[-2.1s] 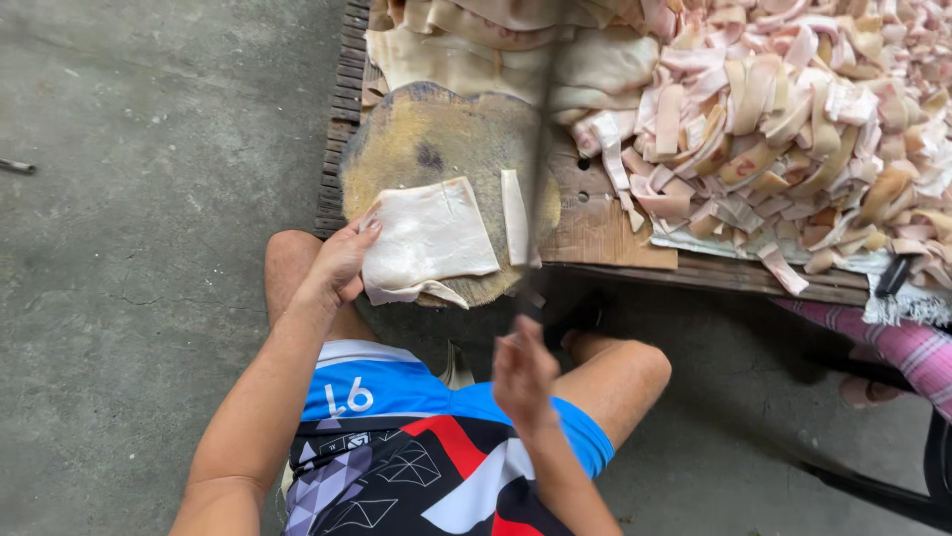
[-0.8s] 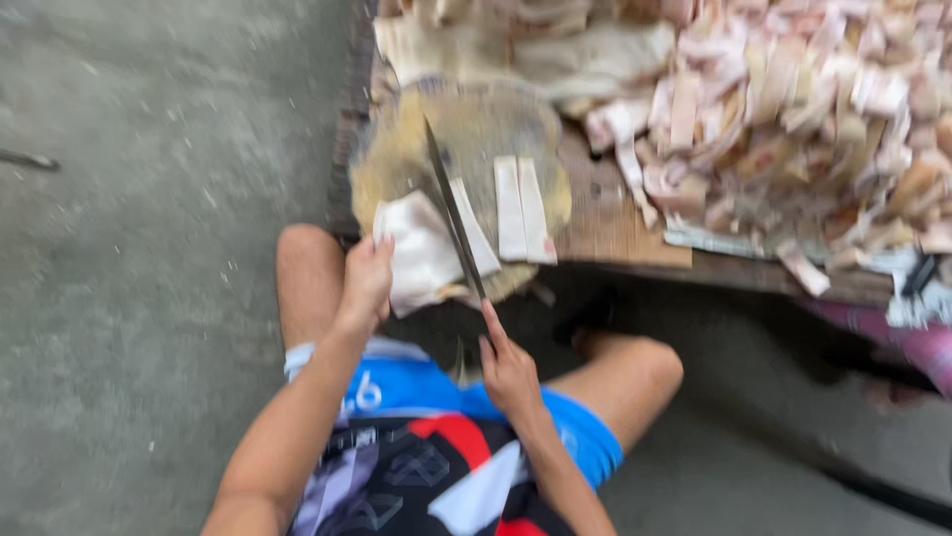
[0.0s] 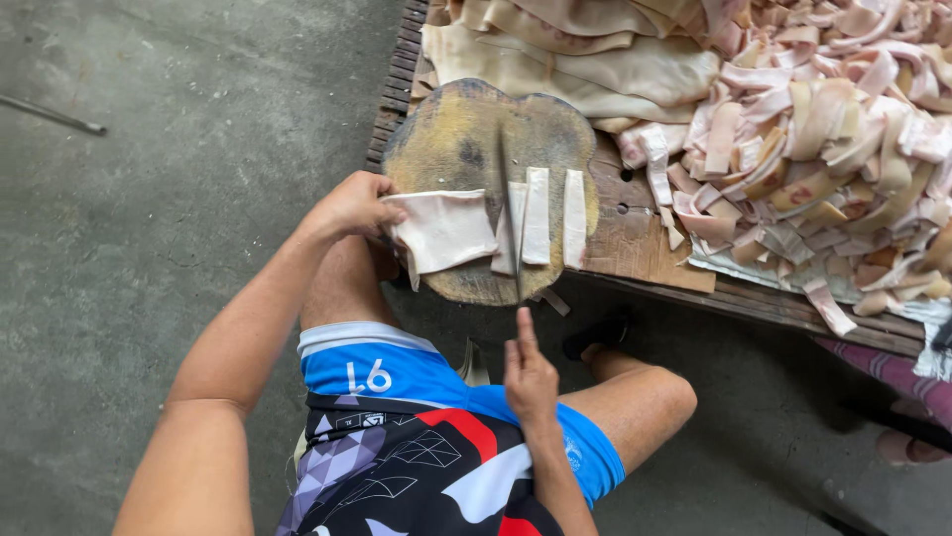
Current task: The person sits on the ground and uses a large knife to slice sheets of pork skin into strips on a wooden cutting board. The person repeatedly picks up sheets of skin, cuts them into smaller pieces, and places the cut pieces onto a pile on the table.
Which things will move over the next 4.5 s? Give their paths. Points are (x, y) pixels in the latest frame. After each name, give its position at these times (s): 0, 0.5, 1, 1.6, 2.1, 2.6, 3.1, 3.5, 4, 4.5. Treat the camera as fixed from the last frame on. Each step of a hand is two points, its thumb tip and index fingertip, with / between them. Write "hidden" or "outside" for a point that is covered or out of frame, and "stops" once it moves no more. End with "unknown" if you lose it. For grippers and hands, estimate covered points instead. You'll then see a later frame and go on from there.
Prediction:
large knife: (512, 238) (500, 232) (588, 228) (536, 226) (525, 229) (535, 229) (534, 240) (512, 222) (459, 230) (533, 246)
small pork skin sheet: (443, 229) (434, 236) (473, 227) (485, 236) (486, 227) (492, 238) (476, 232) (485, 232) (496, 228) (485, 237)
pork skin strip: (537, 216) (537, 216) (611, 218) (623, 217) stops
pork skin strip: (509, 228) (509, 228) (576, 229) (601, 221) stops
left hand: (403, 217)/(402, 210) (406, 230)/(402, 221) (473, 221)/(479, 214) (437, 251)/(439, 217) (417, 256)/(417, 233) (434, 260)/(431, 250) (427, 266)/(433, 264) (434, 277)/(435, 276) (431, 280)/(434, 282) (427, 247)/(442, 236)
right hand: (508, 344)/(524, 307) (509, 342)/(526, 303) (573, 325)/(595, 292) (547, 340)/(562, 299) (538, 329)/(549, 291) (544, 327)/(561, 287) (535, 327)/(556, 290) (513, 348)/(533, 306) (471, 346)/(484, 303) (520, 374)/(548, 331)

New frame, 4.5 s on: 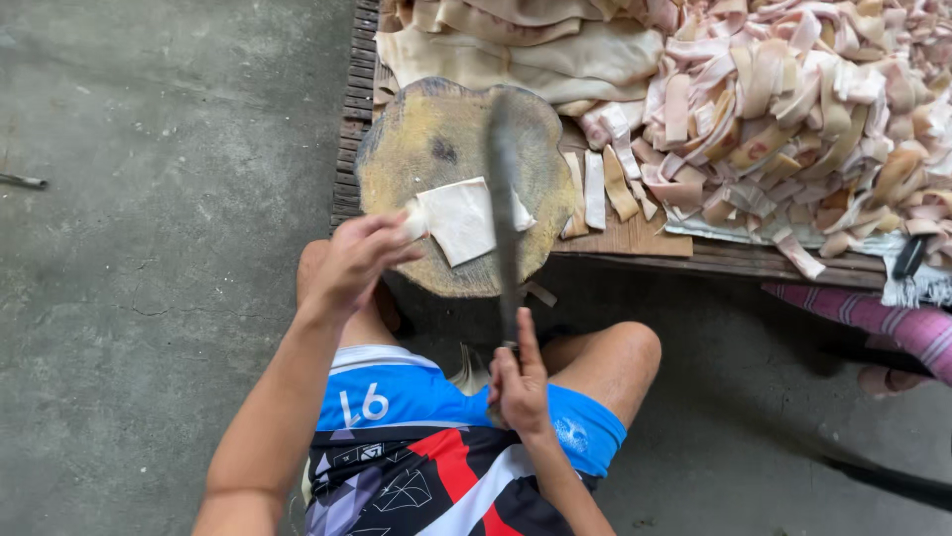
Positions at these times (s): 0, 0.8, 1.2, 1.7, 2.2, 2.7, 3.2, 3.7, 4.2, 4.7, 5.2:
large knife: (506, 231) (462, 215) (667, 151) (477, 230) (492, 186) (566, 239) (669, 285) (686, 270) (690, 280) (723, 291) (711, 275)
small pork skin sheet: (458, 220) (457, 221) (456, 225) (455, 230) (454, 225) (452, 241) (508, 237) hidden hidden hidden hidden
pork skin strip: (619, 185) (619, 185) (619, 185) (619, 185) (619, 185) (619, 185) (619, 185) (619, 185) (631, 225) hidden hidden
pork skin strip: (595, 189) (595, 189) (595, 189) (595, 189) (595, 189) (595, 189) (595, 189) (595, 189) (608, 226) hidden hidden
pork skin strip: (574, 195) (574, 195) (574, 195) (574, 195) (574, 195) (574, 195) (574, 195) (574, 195) (588, 231) hidden hidden
bunch of pork skin strips: hidden hidden hidden hidden (494, 210) (494, 210) (533, 229) (608, 172) (625, 200) (753, 120) (765, 111)
left hand: (401, 232)/(415, 222) (419, 206)/(414, 200) (415, 203)/(412, 201) (407, 211)/(407, 206) (378, 229)/(377, 229) (429, 241)/(444, 197) (483, 231)/(515, 219) (579, 212)/(586, 195) (561, 223)/(618, 220) (714, 157)/(720, 132) (736, 133)/(750, 118)
right hand: (501, 357)/(525, 313) (491, 326)/(498, 286) (560, 342)/(605, 319) (509, 335)/(516, 292) (505, 331)/(517, 299) (553, 335)/(577, 296) (620, 355)/(649, 330) (639, 342)/(660, 319) (641, 336)/(664, 320) (657, 345)/(648, 340) (654, 330)/(671, 310)

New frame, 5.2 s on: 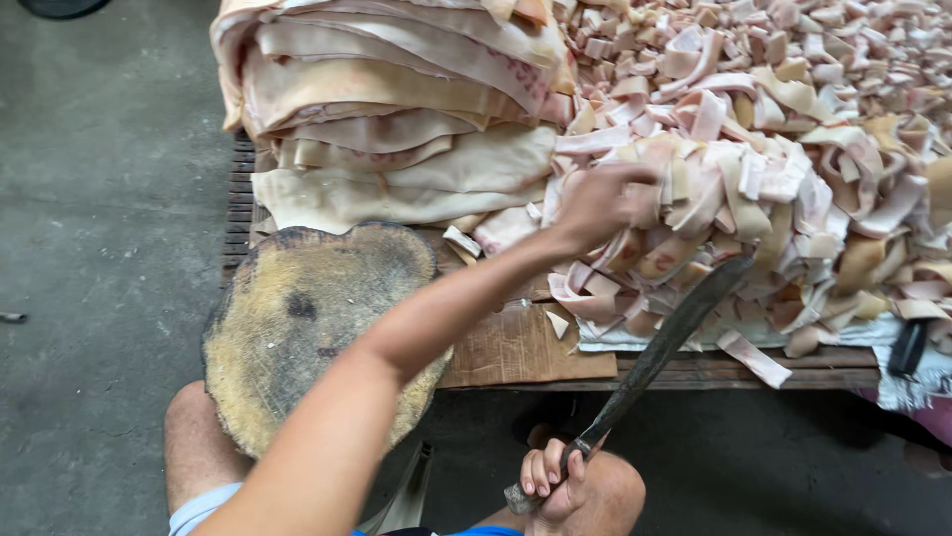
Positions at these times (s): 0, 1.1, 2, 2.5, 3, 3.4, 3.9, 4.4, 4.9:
large knife: (643, 372) (568, 306) (565, 315) (603, 331) (558, 342) (569, 333) (432, 361) (464, 415) (418, 367)
long pork skin sheet: hidden outside outside (399, 12) outside (331, 300) (367, 353) (368, 360) (320, 377)
left hand: (641, 202)/(656, 179) outside (498, 66)/outside (378, 13)/outside outside (238, 220)/(244, 205) (262, 409)/(275, 384) (274, 391)/(287, 372) (237, 418)/(229, 399)
right hand: (575, 452)/(599, 419) (545, 379)/(559, 348) (528, 417)/(546, 381) (555, 421)/(574, 388) (530, 440)/(543, 399) (553, 451)/(554, 405) (454, 500)/(471, 448) outside (451, 490)/(455, 446)

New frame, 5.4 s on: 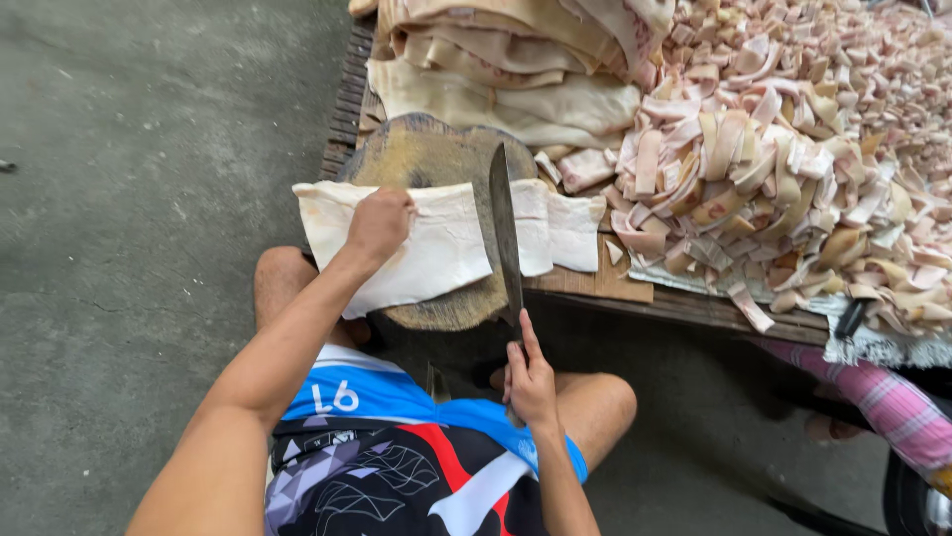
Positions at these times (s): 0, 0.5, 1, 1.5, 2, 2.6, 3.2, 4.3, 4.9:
large knife: (509, 256) (459, 272) (505, 249) (469, 222) (730, 227) (515, 230) (506, 215) (472, 229) (475, 237)
long pork skin sheet: (405, 244) (407, 238) (413, 235) (408, 239) (411, 236) (408, 244) (438, 244) (431, 252) (428, 251)
wide pork skin piece: (531, 226) (531, 226) (531, 226) (531, 226) (531, 226) (542, 215) (592, 212) stops
left hand: (410, 203)/(405, 200) (415, 183)/(413, 182) (362, 56)/(371, 48) (347, 211)/(335, 206) (354, 205)/(356, 179) (369, 206)/(369, 182) (389, 198)/(392, 173) (399, 207)/(397, 184) (397, 203)/(396, 181)
right hand: (510, 345)/(525, 308) (478, 343)/(483, 305) (507, 343)/(520, 304) (478, 329)/(487, 292) (547, 357)/(586, 337) (513, 325)/(527, 293) (515, 339)/(532, 297) (484, 330)/(495, 294) (488, 339)/(498, 304)

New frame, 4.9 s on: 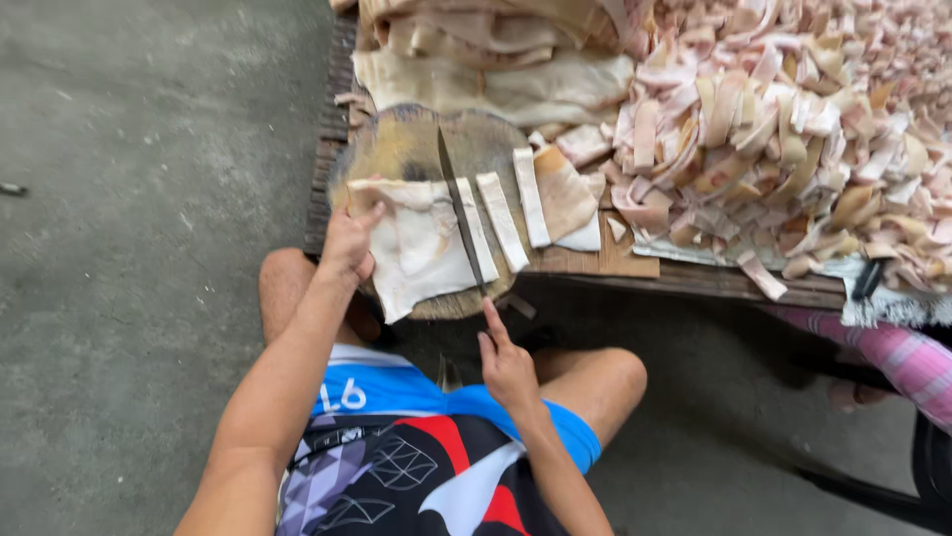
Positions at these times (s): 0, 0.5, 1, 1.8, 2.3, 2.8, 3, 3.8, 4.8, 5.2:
large knife: (464, 226) (473, 211) (678, 194) (538, 194) (510, 217) (474, 203) (639, 191) (440, 217) (484, 211) (469, 214)
long pork skin sheet: (418, 244) (426, 235) (426, 241) (351, 199) (425, 236) (418, 235) (418, 233) (410, 241) (403, 234) (410, 240)
wide pork skin piece: (564, 192) (564, 192) (564, 192) (584, 185) (544, 154) stops
pork skin strip: (531, 197) (531, 197) (531, 197) (568, 184) (590, 188) hidden hidden hidden hidden hidden
pork skin strip: (503, 222) (503, 222) (503, 222) (553, 183) (575, 184) hidden hidden hidden hidden hidden
pork skin strip: (476, 229) (476, 229) (476, 229) (542, 182) (563, 184) hidden hidden hidden hidden hidden
short pork skin strip: hidden hidden hidden hidden hidden hidden hidden (484, 214) (507, 202) (503, 202)
left hand: (384, 198)/(381, 176) (388, 198)/(388, 183) (383, 197)/(385, 186) (305, 172)/(313, 156) (397, 235)/(386, 220) (366, 233)/(367, 223) (360, 229)/(360, 215) (367, 229)/(370, 217) (364, 219)/(367, 209) (372, 222)/(368, 209)
right hand: (484, 329)/(492, 293) (483, 331)/(495, 292) (551, 365)/(556, 337) (535, 290)/(552, 255) (507, 317)/(523, 281) (491, 318)/(501, 275) (562, 360)/(600, 318) (466, 328)/(476, 288) (491, 314)/(504, 276) (478, 327)/(491, 289)

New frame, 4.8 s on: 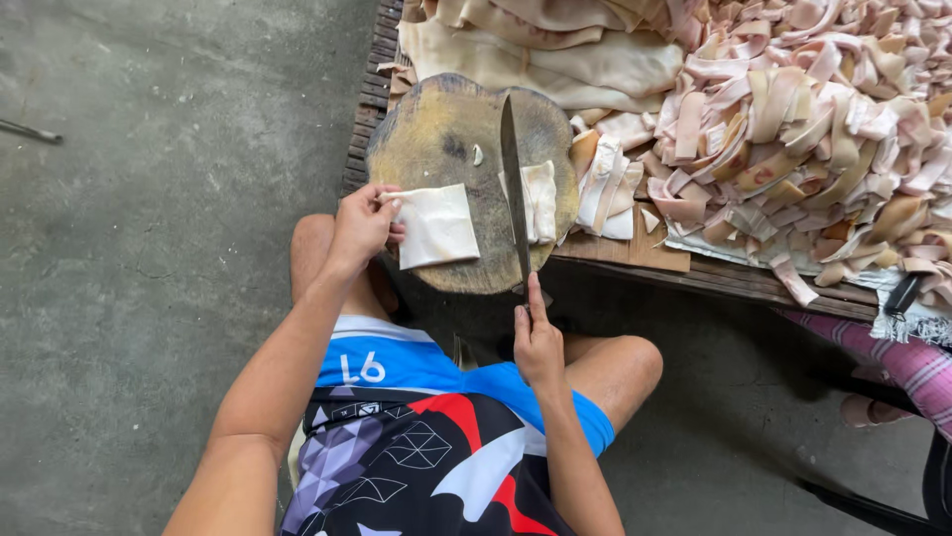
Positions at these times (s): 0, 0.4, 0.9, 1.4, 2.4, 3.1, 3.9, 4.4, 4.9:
large knife: (518, 208) (503, 210) (490, 240) (505, 252) (478, 241) (448, 216) (489, 209) (447, 187) (455, 210)
left hand: (397, 206)/(400, 197) (405, 210)/(402, 197) (396, 222)/(405, 211) (418, 225)/(420, 213) (392, 227)/(392, 211) (389, 209)/(389, 192) (390, 208)/(393, 199) (389, 204)/(390, 191) (387, 198)/(389, 187)
right hand: (515, 312)/(532, 276) (502, 324)/(519, 287) (486, 329)/(507, 287) (499, 328)/(490, 326) (481, 314)/(465, 309) (465, 325)/(478, 283) (487, 318)/(503, 281) (469, 321)/(479, 276) (467, 316)/(478, 278)

